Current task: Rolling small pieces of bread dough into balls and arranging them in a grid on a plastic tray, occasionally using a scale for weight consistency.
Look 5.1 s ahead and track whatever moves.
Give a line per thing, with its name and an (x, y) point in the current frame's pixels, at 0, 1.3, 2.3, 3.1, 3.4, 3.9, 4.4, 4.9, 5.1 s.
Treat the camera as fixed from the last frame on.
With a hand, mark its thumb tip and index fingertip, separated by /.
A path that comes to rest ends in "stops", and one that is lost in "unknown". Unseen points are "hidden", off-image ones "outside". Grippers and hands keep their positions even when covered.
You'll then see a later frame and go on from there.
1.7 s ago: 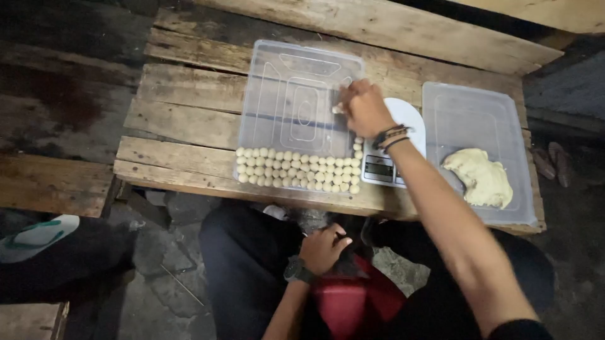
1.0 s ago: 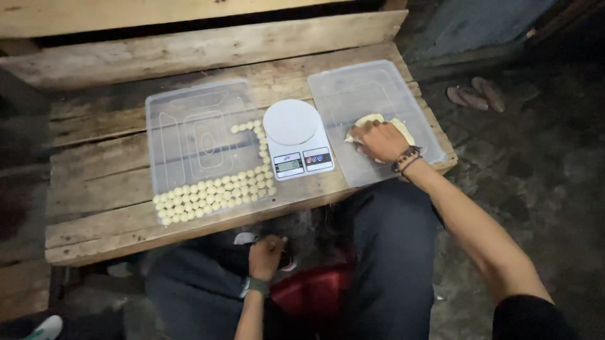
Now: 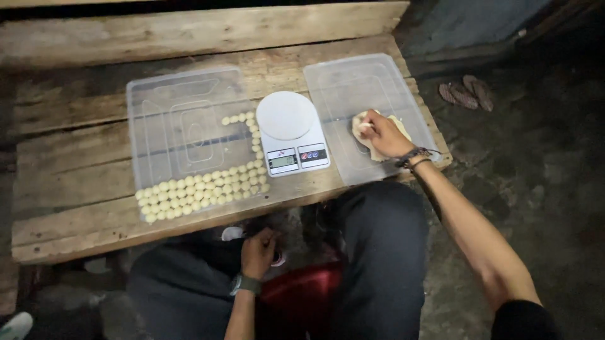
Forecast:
small dough ball: (364, 126) (326, 90) (280, 113) (259, 214) hidden hidden hidden hidden hidden
left hand: (274, 237)/(278, 236) (276, 234)/(277, 231) (275, 232)/(276, 230) (252, 198)/(244, 172) (246, 228)/(267, 177) (203, 243)/(243, 191) (175, 265)/(231, 212) (203, 260)/(256, 252) (200, 262)/(237, 217)
right hand: (363, 128)/(366, 129) (329, 94)/(321, 95) (289, 120)/(286, 119) (274, 197)/(260, 180) (255, 250)/(240, 208) outside/(198, 292) (236, 319)/(217, 246) (246, 268)/(240, 206) outside/(208, 273)

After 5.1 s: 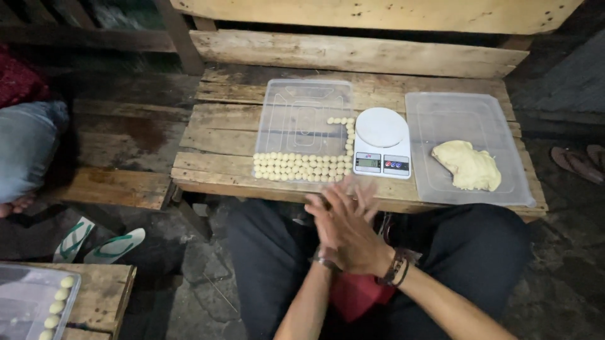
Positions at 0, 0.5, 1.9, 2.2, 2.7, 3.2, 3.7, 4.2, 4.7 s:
small dough ball: hidden hidden hidden hidden hidden hidden (444, 154) (423, 117) (384, 125)
left hand: (304, 195)/(337, 173) (311, 194)/(333, 175) (317, 124)/(325, 116) (320, 125)/(325, 117) (338, 176)/(344, 182) (353, 246)/(348, 242) (356, 233)/(352, 233) (358, 232)/(356, 230) (352, 227)/(351, 225)
right hand: (313, 265)/(305, 207) (315, 256)/(307, 206) (432, 130)/(440, 135) (436, 130)/(444, 133) (462, 157)/(469, 139) (431, 160)/(437, 151) (446, 151)/(443, 150) (419, 116)/(420, 116) (383, 130)/(383, 123)

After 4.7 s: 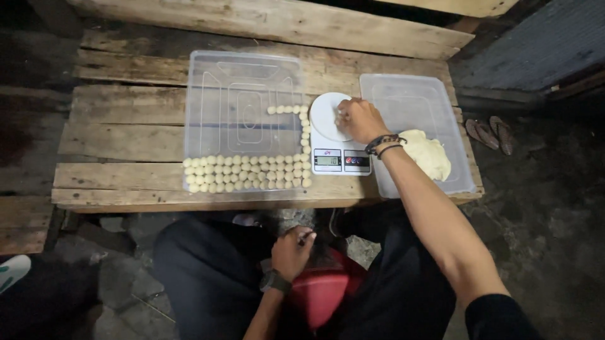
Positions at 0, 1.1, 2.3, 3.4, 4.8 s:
small dough ball: (337, 112) (337, 116) (342, 114) (337, 203) (302, 217)
left hand: (314, 235)/(311, 231) (318, 235)/(312, 234) (314, 232)/(312, 229) (342, 208)/(342, 202) (295, 200)/(303, 190)
right hand: (340, 121)/(339, 112) (406, 137)/(406, 135) (345, 118)/(344, 117) (345, 211)/(343, 207) (306, 225)/(303, 219)

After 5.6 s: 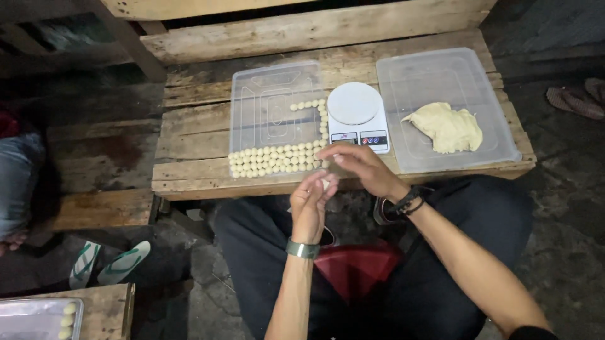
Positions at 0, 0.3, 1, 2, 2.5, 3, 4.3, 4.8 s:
small dough ball: (325, 184) hidden hidden hidden hidden hidden (284, 109) (284, 109)
left hand: (320, 181)/(324, 170) (312, 181)/(349, 164) (279, 189)/(303, 160) (297, 227)/(290, 188) (302, 201)/(318, 170) (297, 148)/(309, 150) (356, 193)/(349, 190) (348, 227)/(349, 222)
right hand: (334, 156)/(320, 162) (320, 178)/(320, 151) (282, 250)/(261, 200) (299, 218)/(312, 193) (287, 261)/(266, 204) (369, 117)/(359, 94) (413, 128)/(416, 117) (413, 123)/(409, 118)

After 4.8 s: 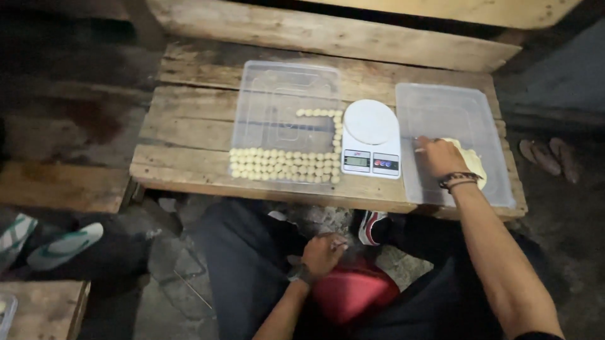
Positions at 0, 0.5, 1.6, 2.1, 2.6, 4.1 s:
small dough ball: hidden (434, 145) (435, 146) (421, 118) (369, 119) (365, 124)
left hand: (345, 246)/(346, 241) (346, 243)/(347, 239) (343, 239)/(342, 233) (346, 237)/(346, 230) (343, 238)/(343, 231) (340, 228)/(340, 223)
right hand: (425, 153)/(421, 147) (441, 152)/(434, 144) (439, 151)/(433, 148) (418, 118)/(416, 114) (374, 119)/(370, 117) (369, 127)/(366, 118)

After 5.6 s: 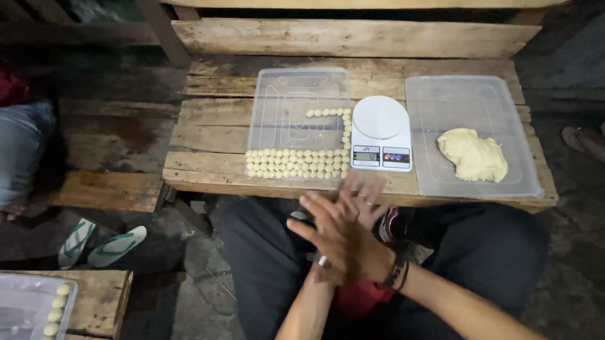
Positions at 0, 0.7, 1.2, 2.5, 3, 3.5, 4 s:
small dough ball: hidden hidden hidden (339, 179) (346, 175) (350, 184) (347, 186)
left hand: (297, 239)/(317, 195) (282, 189)/(321, 165) (333, 207)/(342, 185) (340, 183)/(340, 178) (335, 183)/(337, 169) (339, 185)/(342, 176) (337, 186)/(337, 174)
right hand: (318, 265)/(300, 215) (307, 253)/(300, 199) (318, 190)/(325, 156) (343, 188)/(346, 174) (351, 178)/(349, 172) (352, 189)/(354, 182) (353, 185)/(347, 185)

